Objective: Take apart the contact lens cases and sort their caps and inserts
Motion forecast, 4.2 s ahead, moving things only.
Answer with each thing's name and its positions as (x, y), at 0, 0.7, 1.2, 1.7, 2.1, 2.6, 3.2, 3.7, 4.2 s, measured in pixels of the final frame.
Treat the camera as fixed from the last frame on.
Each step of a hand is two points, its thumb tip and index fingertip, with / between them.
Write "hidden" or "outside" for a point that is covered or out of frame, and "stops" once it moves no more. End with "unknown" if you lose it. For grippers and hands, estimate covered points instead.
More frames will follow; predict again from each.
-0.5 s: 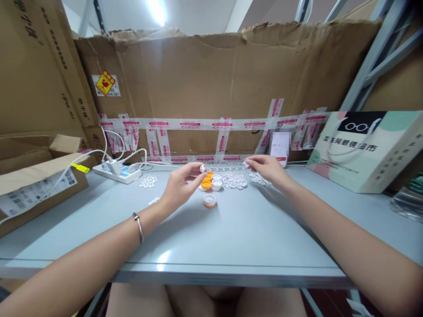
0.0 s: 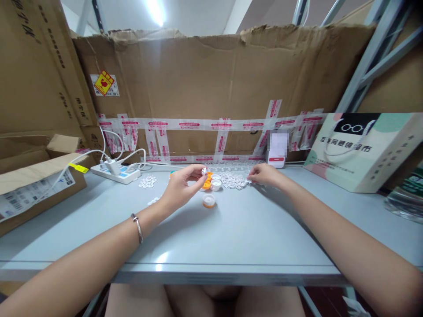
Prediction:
white plastic lens holder insert: (204, 171) (206, 172) (209, 169) (213, 175) (214, 175) (214, 182) stops
left hand: (208, 178)/(208, 172) (209, 177)/(211, 169) (211, 172)/(211, 175) (214, 177)/(213, 170) (213, 180)/(216, 175) (211, 185)/(213, 183) stops
right hand: (249, 180)/(250, 181) (248, 172)/(247, 175) (224, 167)/(220, 170) (217, 177)/(212, 172) (216, 178)/(214, 174) (214, 177)/(209, 179) stops

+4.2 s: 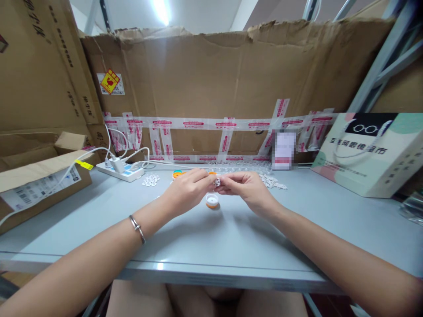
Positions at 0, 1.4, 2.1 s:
white plastic lens holder insert: (217, 182) (208, 169) (207, 168)
small white lens basket piece: hidden (225, 174) (239, 175)
left hand: (212, 183)/(215, 182) (208, 172)/(208, 171) (208, 170)/(207, 171)
right hand: (219, 178)/(214, 182) (226, 170)/(226, 173) (237, 174)/(240, 176)

